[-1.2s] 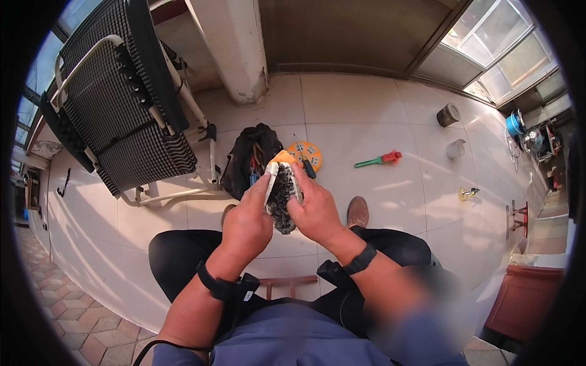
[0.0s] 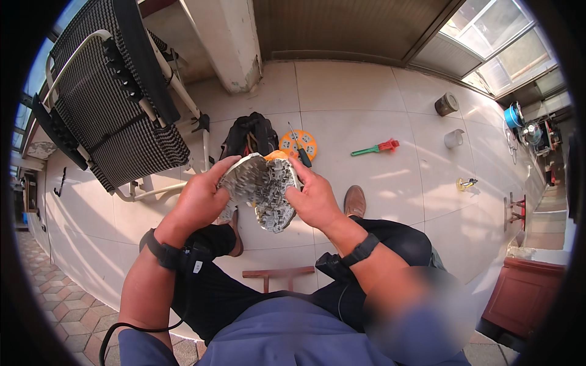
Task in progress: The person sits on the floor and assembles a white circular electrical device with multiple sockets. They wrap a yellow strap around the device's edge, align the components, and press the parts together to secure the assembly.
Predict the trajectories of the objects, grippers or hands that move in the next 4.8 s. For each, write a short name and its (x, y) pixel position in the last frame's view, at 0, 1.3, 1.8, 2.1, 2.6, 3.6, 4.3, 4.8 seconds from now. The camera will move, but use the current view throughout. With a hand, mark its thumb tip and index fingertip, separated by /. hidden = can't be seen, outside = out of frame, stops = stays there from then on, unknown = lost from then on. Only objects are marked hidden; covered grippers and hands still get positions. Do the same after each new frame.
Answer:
round white multi-socket power strip: (264, 189) (287, 191) (299, 172) (299, 173) (295, 171) (289, 175) (289, 166) (300, 174)
yellow-orange plastic cover frame: (277, 156) (263, 168) (254, 159) (253, 164) (256, 188) (275, 219) (283, 197) (282, 211)
left hand: (222, 189)/(235, 159) (252, 194)/(237, 166) (261, 202)/(244, 155) (264, 206)/(250, 157) (251, 186)/(260, 185) (248, 188)/(254, 188) (307, 194)/(294, 207) (300, 225)/(281, 236)
right hand: (289, 187)/(288, 159) (300, 179)/(294, 154) (335, 149)/(316, 141) (335, 151)/(311, 147) (331, 153)/(314, 149) (294, 172)/(306, 138) (291, 162)/(305, 133) (311, 148)/(312, 143)

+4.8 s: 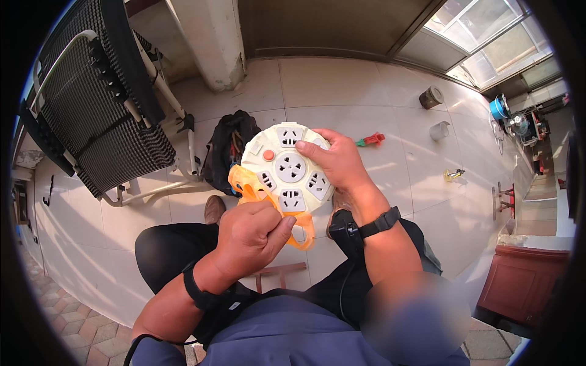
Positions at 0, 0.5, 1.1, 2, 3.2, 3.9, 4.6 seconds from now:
round white multi-socket power strip: (288, 168) (284, 161) (289, 150) (293, 154) (284, 154) (295, 142) (300, 131)
yellow-orange plastic cover frame: (272, 206) (254, 204) (257, 172) (250, 194) (265, 198) (278, 191) (260, 174)
left hand: (291, 219)/(272, 231) (268, 223)/(250, 228) (275, 162)/(272, 181) (254, 199)/(260, 209) (298, 199)/(283, 203) (307, 202)/(294, 208) (292, 206)/(277, 194)
right hand: (298, 141)/(298, 138) (296, 133)/(296, 130) (300, 135)/(318, 112) (309, 125)/(303, 120) (289, 138)/(318, 113) (302, 132)/(298, 133) (314, 122)/(311, 118)

